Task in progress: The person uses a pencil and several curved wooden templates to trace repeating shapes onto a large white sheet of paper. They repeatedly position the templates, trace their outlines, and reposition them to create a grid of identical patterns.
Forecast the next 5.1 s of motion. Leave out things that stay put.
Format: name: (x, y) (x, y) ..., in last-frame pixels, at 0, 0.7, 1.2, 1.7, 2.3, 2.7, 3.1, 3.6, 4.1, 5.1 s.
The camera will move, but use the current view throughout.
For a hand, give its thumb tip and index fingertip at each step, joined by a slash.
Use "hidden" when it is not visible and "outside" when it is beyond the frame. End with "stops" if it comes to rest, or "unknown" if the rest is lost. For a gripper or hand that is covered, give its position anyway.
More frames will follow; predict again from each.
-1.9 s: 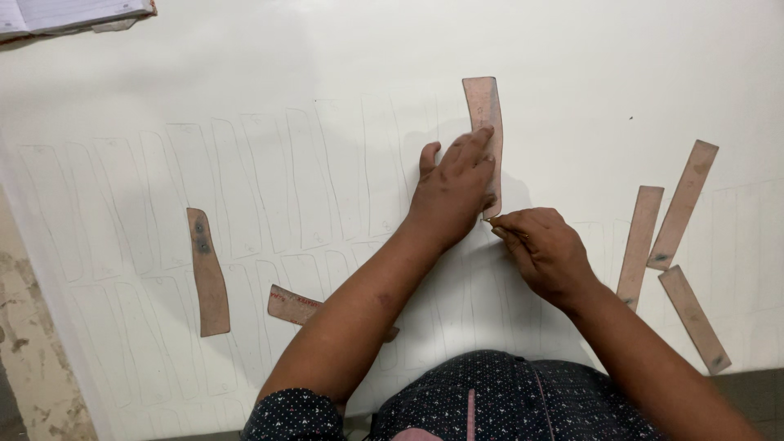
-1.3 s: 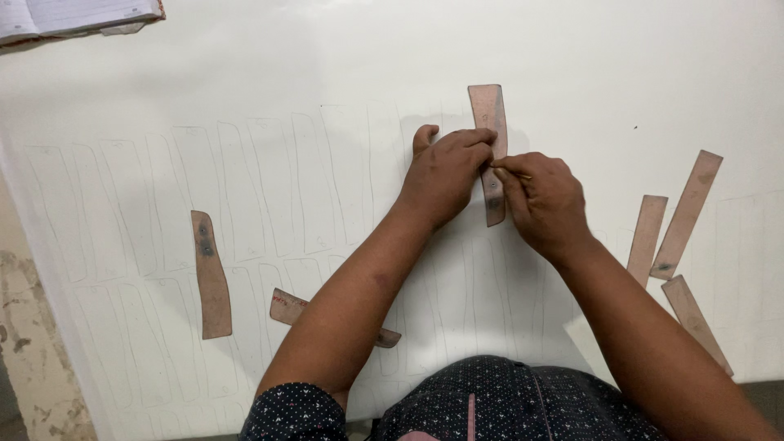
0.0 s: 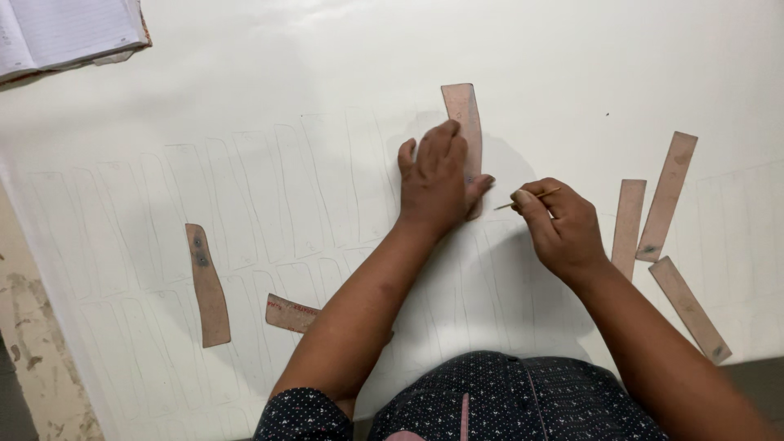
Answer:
curved wooden template with two holes: (469, 149) (506, 176) (508, 150) stops
thin yellow pencil: (527, 200) (554, 176) (544, 172) (539, 182) (542, 182) (541, 183) (539, 183) (524, 139) (515, 125) (542, 187)
left hand: (483, 178)/(461, 143) (478, 167)/(481, 163) (496, 202)/(491, 158) (495, 198)/(491, 158) (496, 198)/(492, 158) (495, 200)/(494, 170) (507, 211)/(503, 182) (517, 221)/(503, 177) (508, 212)/(507, 198) (499, 204)/(505, 199)
right hand: (522, 196)/(516, 200) (542, 185)/(528, 189) (520, 180)/(526, 171) (521, 184)/(523, 171) (522, 190)/(524, 167) (521, 191)/(524, 171) (523, 194)/(524, 171) (510, 148)/(512, 149) (501, 131)/(505, 128) (545, 189)/(546, 185)

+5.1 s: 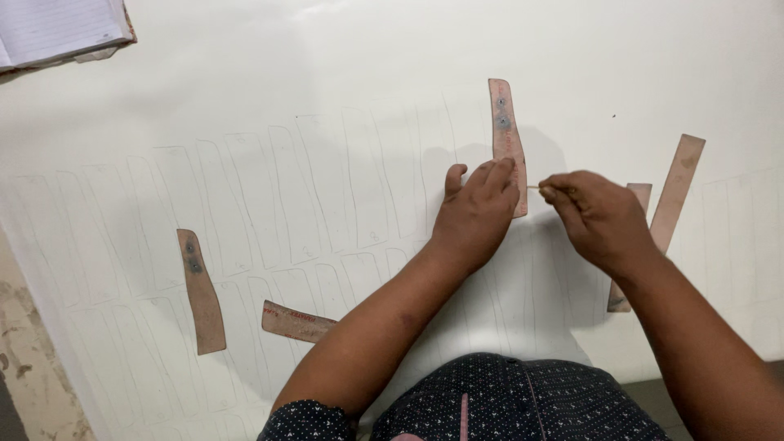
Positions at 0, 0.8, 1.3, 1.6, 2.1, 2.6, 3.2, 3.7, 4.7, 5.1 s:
curved wooden template with two holes: (507, 148) (510, 153) (509, 151) (511, 152) (511, 150) (512, 149) (537, 121) (546, 140) (542, 146) (540, 146)
thin yellow pencil: (541, 187) (510, 223) (508, 169) (546, 131) (532, 115) (529, 90) hidden hidden (579, 153) (579, 156)
left hand: (498, 204)/(505, 199) (491, 182)/(502, 171) (492, 161)/(507, 159) (504, 176)/(507, 156) (504, 176)/(505, 160) (504, 177)/(507, 156) (502, 174)/(484, 130) (524, 190)/(516, 139) (538, 199)/(527, 144) (539, 200)/(530, 145)
right hand: (545, 190)/(546, 185) (518, 233)/(517, 224) (512, 177)/(513, 170) (537, 130)/(538, 129) (526, 110)/(527, 112) (528, 87)/(528, 91) (557, 137)/(550, 133) (558, 142)/(575, 124) (558, 172)/(559, 139) (557, 171)/(558, 139)

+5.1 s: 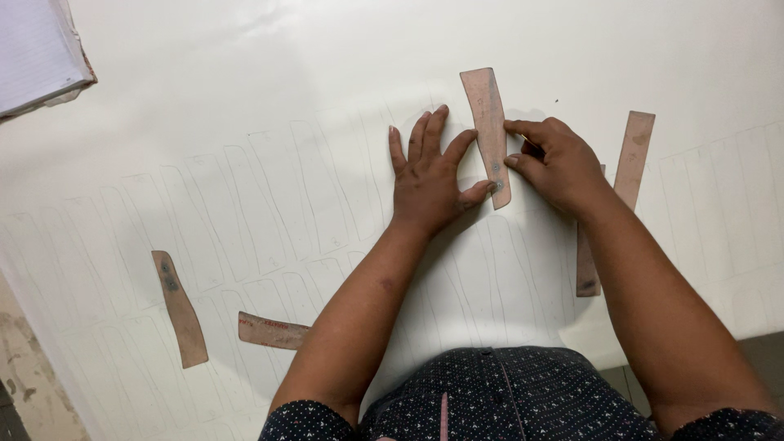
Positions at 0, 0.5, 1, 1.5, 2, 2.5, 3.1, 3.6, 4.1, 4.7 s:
thin yellow pencil: (529, 143) (519, 107) (505, 81) (492, 56) (518, 117) (520, 202) (508, 209) (493, 142) (503, 168) (511, 181)
left hand: (492, 190)/(477, 137) (506, 197)/(493, 152) (494, 191)/(496, 176) (493, 184)/(494, 182) (490, 179)/(494, 166) (492, 185)/(491, 166) (487, 178)/(488, 156) (476, 138)/(486, 144) (485, 149)/(483, 149) (483, 151)/(484, 152)
right hand: (509, 159)/(508, 128) (505, 116)/(505, 115) (474, 101)/(480, 103) (485, 54)/(490, 55) (521, 114)/(524, 114) (521, 210)/(525, 204) (510, 218)/(512, 211) (499, 149)/(500, 145) (511, 175)/(511, 168) (521, 180)/(520, 179)

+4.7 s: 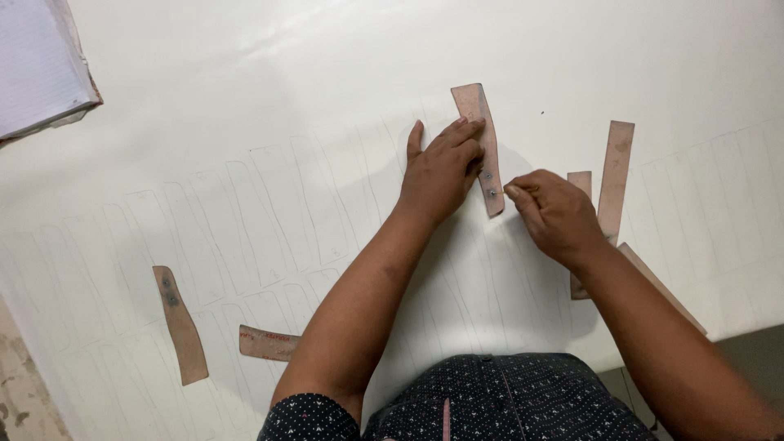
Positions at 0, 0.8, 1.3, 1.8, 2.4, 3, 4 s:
curved wooden template with two holes: (484, 148) (472, 147) (472, 147) (472, 147) (472, 147) (501, 125) (512, 155)
straight wooden strip: (579, 186) (578, 230) (594, 258) (623, 250) (604, 274) (615, 258) (615, 258)
left hand: (478, 163)/(479, 163) (411, 314)/(404, 286) (405, 264)/(384, 232) (406, 255)/(390, 225) (407, 257)/(394, 227) (431, 245)/(416, 222) (486, 209)/(481, 184)
right hand: (514, 189)/(513, 189) (584, 205)/(586, 194) (578, 209)/(582, 195) (581, 214)/(586, 188) (570, 205)/(569, 189) (516, 161)/(534, 122) (522, 199)/(530, 153)

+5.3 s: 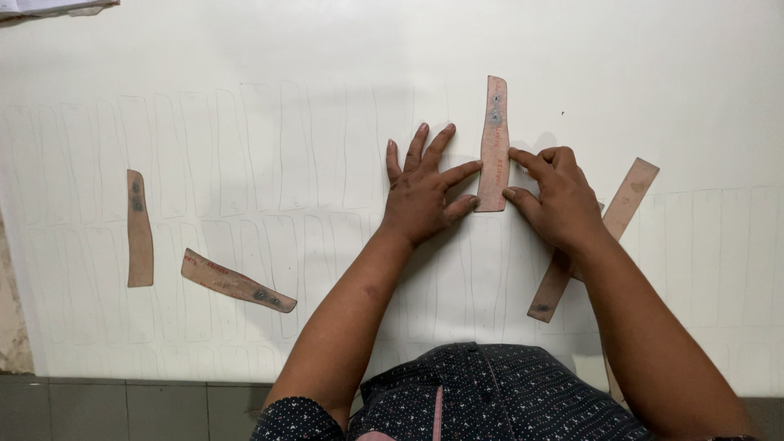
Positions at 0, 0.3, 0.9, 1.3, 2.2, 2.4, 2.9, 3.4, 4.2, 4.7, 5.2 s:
thin yellow pencil: hidden hidden hidden hidden hidden (495, 152) (510, 71) (511, 71) (514, 213) (491, 194) (529, 98)
left hand: (479, 206)/(480, 168) (479, 206)/(481, 167) (472, 192)/(482, 167) (477, 201)/(480, 170) (496, 210)/(492, 190) (510, 214)/(492, 168) (499, 208)/(497, 193) (493, 197)/(496, 174) (482, 193)/(495, 167) (491, 163)/(500, 145) (493, 168)/(496, 142)
right hand: (506, 193)/(514, 154) (507, 194)/(514, 155) (508, 192)/(511, 152) (509, 191)/(512, 152) (526, 140)/(521, 133) (498, 142)/(498, 142) (496, 82)/(500, 80) (508, 71)/(512, 70) (516, 220)/(516, 214) (489, 199)/(492, 193) (526, 98)/(526, 97)

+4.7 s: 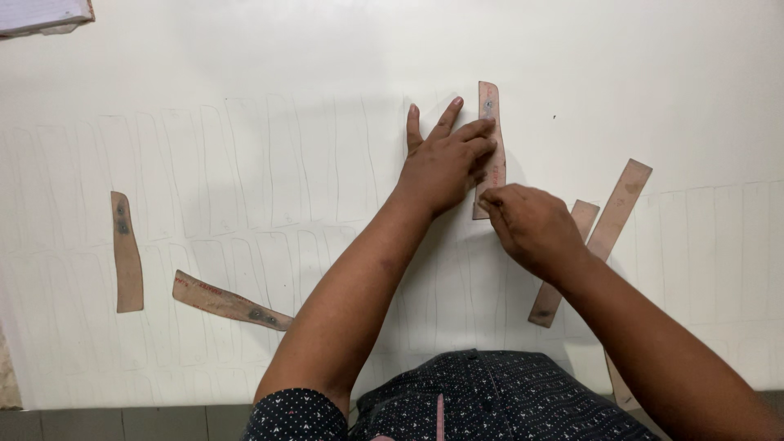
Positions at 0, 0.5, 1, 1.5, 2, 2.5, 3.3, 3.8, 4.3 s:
curved wooden template with two holes: (492, 152) (490, 153) (490, 153) (490, 152) (439, 119) (516, 145) stops
thin yellow pencil: (488, 201) (521, 103) (513, 110) (528, 174) hidden hidden hidden hidden hidden
straight wooden strip: (550, 294) (550, 294) (550, 294) (550, 294) (566, 285) (567, 277) stops
straight wooden strip: (615, 214) (615, 214) (615, 214) (615, 214) (665, 236) (659, 232) stops
left hand: (486, 169)/(493, 150) (488, 174)/(490, 147) (484, 174)/(489, 151) (515, 193)/(485, 136) (433, 155)/(415, 138) (488, 136)/(498, 124) (516, 195)/(510, 137) (513, 190)/(510, 135) (512, 187)/(509, 132)
right hand: (485, 205)/(488, 199) (518, 103)/(518, 102) (508, 105)/(508, 105) (533, 150)/(530, 149) (545, 216)/(541, 192) (556, 155)/(546, 161) (535, 171)/(539, 141) stops

